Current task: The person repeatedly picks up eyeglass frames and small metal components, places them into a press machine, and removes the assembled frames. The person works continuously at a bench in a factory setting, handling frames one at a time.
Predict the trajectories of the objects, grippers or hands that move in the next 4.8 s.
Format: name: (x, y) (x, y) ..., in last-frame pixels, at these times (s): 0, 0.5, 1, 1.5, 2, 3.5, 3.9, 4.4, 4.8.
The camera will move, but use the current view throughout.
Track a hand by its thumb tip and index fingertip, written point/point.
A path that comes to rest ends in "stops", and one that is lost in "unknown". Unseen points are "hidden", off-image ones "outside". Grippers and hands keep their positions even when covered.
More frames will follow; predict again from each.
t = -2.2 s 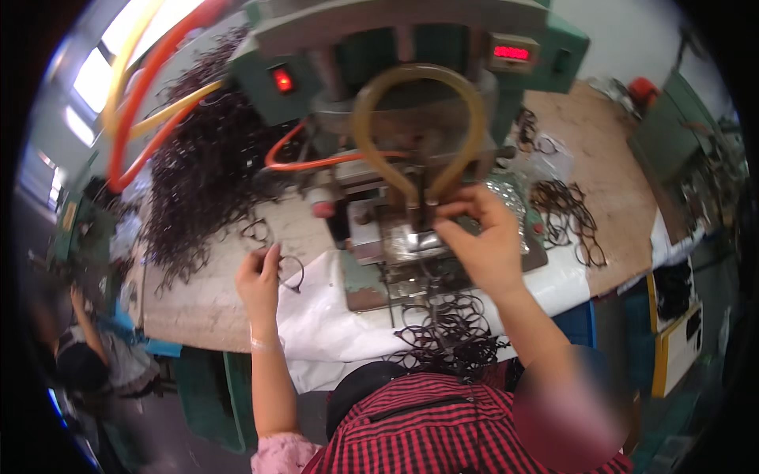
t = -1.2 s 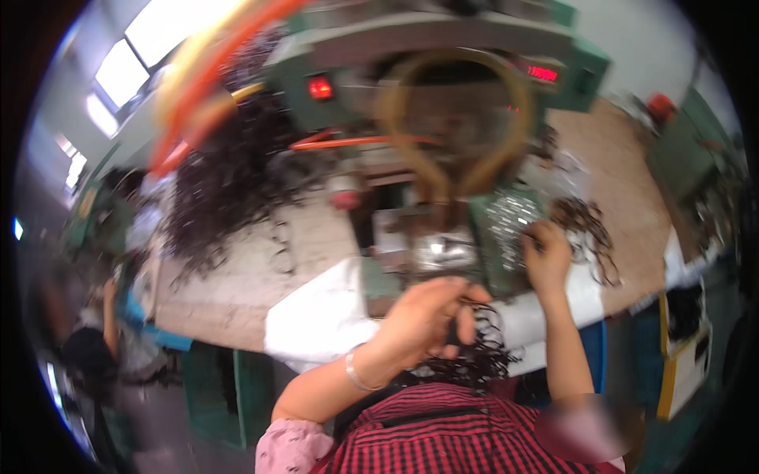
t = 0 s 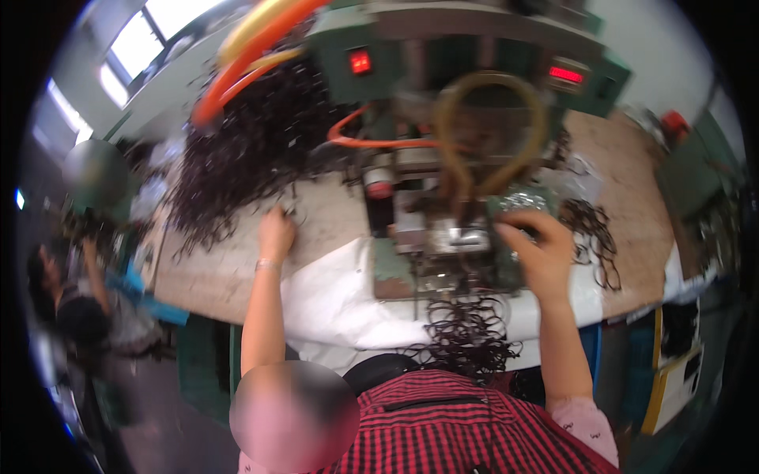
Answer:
dark round eyeglass frame: (289, 211) (355, 166) (373, 199) (479, 254) (478, 269) (461, 293) hidden hidden hidden
dark round eyeglass frame: hidden hidden hidden (312, 219) (312, 219) (394, 236) (480, 255) (472, 277) (472, 277)
left hand: (286, 216)/(283, 216) (342, 163)/(340, 157) (386, 216)/(379, 207) (472, 291)/(472, 296) (448, 295)/(452, 287) (379, 236)/(375, 231) (461, 294)/(470, 297) (403, 273)/(408, 257) (313, 177)/(307, 175)
right hand: (506, 230)/(504, 217) (467, 222)/(486, 189) (499, 251)/(499, 203) (536, 241)/(542, 237) (533, 230)/(533, 216) (492, 243)/(499, 212) (532, 237)/(536, 231) (538, 242)/(537, 236) (533, 248)/(533, 240)

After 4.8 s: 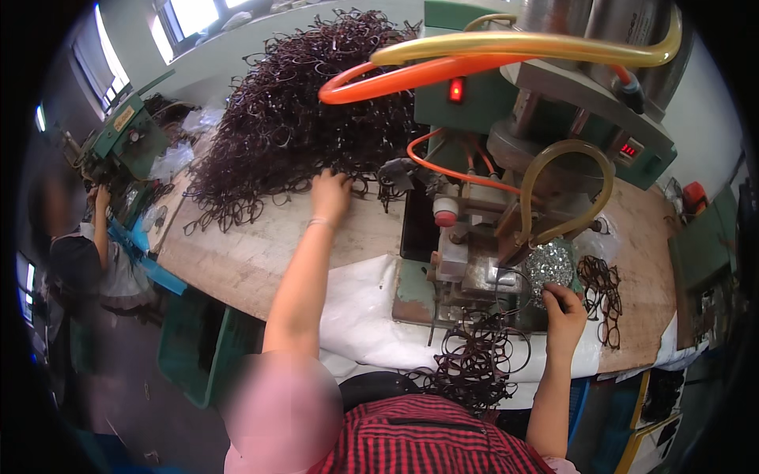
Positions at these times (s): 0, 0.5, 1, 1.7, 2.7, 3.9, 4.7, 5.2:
dark round eyeglass frame: (346, 185) (326, 231) (413, 184) (309, 195) (304, 248) (319, 260) (323, 261) (325, 261)
dark round eyeglass frame: hidden (351, 225) (433, 223) (354, 223) (368, 258) (363, 244) stops
dark round eyeglass frame: hidden (349, 242) (526, 260) (336, 260) (319, 292) (322, 277) stops
left hand: (352, 182)/(347, 179) (313, 204)/(318, 207) (390, 194)/(392, 185) (299, 191)/(304, 197) (296, 251)/(295, 253) (317, 258)/(317, 260) unknown
right hand: (551, 298)/(553, 291) (521, 267)/(532, 244) (511, 285)/(527, 245) (554, 314)/(558, 296) (356, 311)/(358, 243) (365, 343)/(363, 295) (362, 347)/(360, 302) (362, 350)/(359, 309)

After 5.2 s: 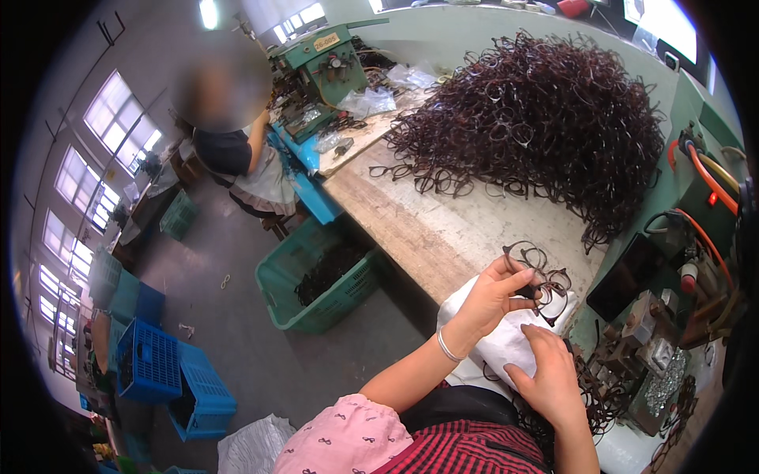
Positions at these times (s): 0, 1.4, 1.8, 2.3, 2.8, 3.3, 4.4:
dark round eyeglass frame: (528, 274) (527, 308) (525, 308) (494, 269) (473, 221) (640, 414) (636, 408)
small pile of eyeglass frames: (587, 405) (575, 434) (575, 432) (551, 449) stops
left hand: (527, 271)/(525, 272) (521, 296)/(523, 299) (518, 298)/(520, 299) (486, 254)/(487, 254) (462, 215)/(461, 210) (624, 416)/(635, 410) (624, 416)/(631, 414)
right hand: (512, 369)/(530, 330) (531, 432)/(542, 403) (530, 447)/(540, 427) outside outside/(580, 471) (649, 430)/(663, 421) (665, 384)/(672, 379)

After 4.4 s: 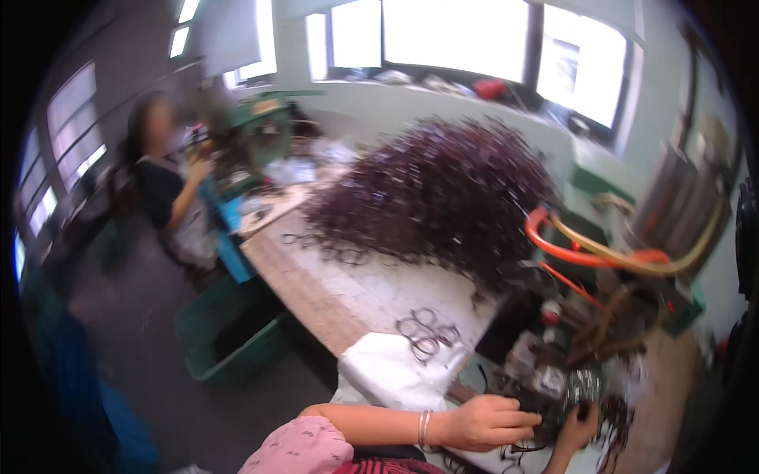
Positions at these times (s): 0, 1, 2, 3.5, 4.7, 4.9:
dark round eyeglass frame: (534, 427) (530, 411) (530, 415) hidden hidden hidden
dark round eyeglass frame: (435, 326) (435, 326) (442, 314) (541, 418) (511, 428) (507, 427)
left hand: (519, 433)/(526, 430) (507, 431)/(516, 429) (433, 314)/(438, 311) (519, 445)/(529, 434) (512, 393)/(516, 438) (496, 421)/(498, 432)
right hand: (578, 408)/(585, 402) (572, 402)/(576, 390) (559, 377)/(566, 369) (585, 413)/(585, 410) (557, 378)/(578, 361) (552, 372)/(571, 354)

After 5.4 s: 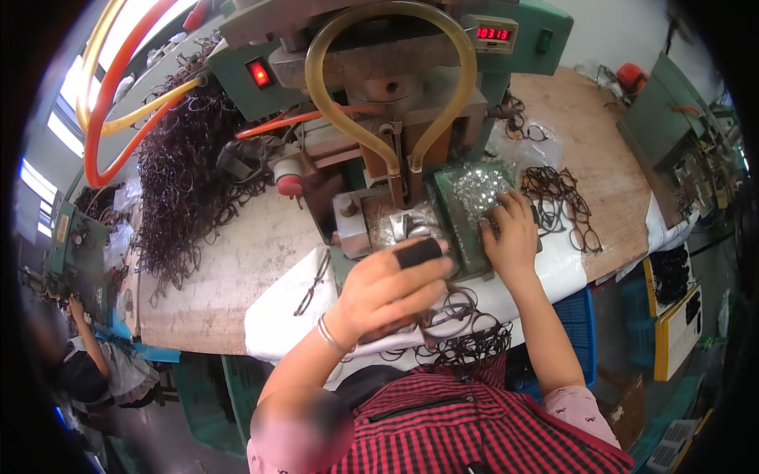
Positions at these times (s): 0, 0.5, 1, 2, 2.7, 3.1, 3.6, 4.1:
dark round eyeglass frame: (421, 270) (434, 285) (433, 296) (433, 296) hidden hidden hidden hidden
dark round eyeglass frame: (312, 284) (312, 284) (315, 284) (265, 150) (425, 273) (447, 289) stops
small tangle of eyeglass frames: hidden hidden hidden hidden hidden hidden (294, 165) (258, 247)
left hand: (428, 302)/(436, 287) (443, 300)/(448, 282) (322, 279)/(303, 276) (293, 179)/(282, 174) (419, 256)/(437, 273) (344, 272)/(348, 270) (287, 189)/(279, 181) (231, 246)/(217, 229)
right hand: (489, 223)/(493, 213) (509, 201)/(508, 196) (493, 206)/(492, 197) (406, 221)/(426, 167) (493, 209)/(498, 206) (506, 216)/(507, 211) (507, 233)/(508, 225) (420, 219)/(428, 177)

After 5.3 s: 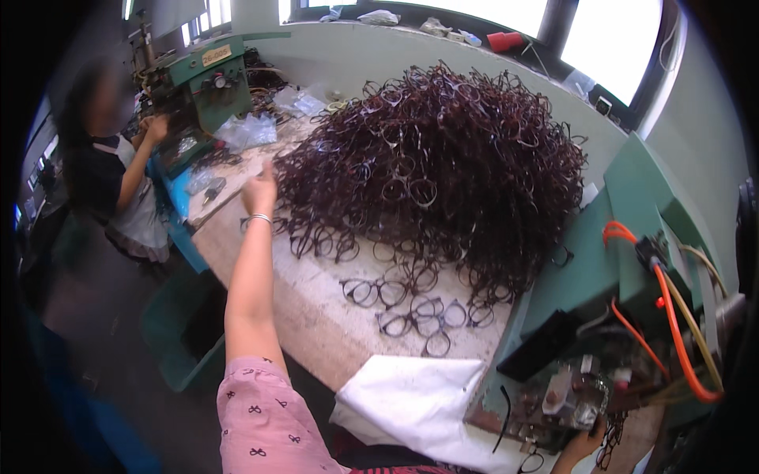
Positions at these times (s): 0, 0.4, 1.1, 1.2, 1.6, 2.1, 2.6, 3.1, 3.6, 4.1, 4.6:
dark round eyeglass frame: hidden hidden hidden hidden hidden hidden hidden hidden (506, 325) (578, 451) (580, 457)
large heap of eyeglass frames: (433, 172) (440, 175) (440, 187) (440, 196) stops
left hand: (276, 162)/(266, 182) (319, 166)/(303, 183) (318, 207)/(305, 212) (283, 203)/(280, 207) (253, 239)/(249, 241) (268, 273)/(252, 263) (387, 271)/(356, 248) (453, 315)/(435, 308) (496, 326)/(500, 307) (561, 454)/(578, 456) (516, 454)/(535, 457)

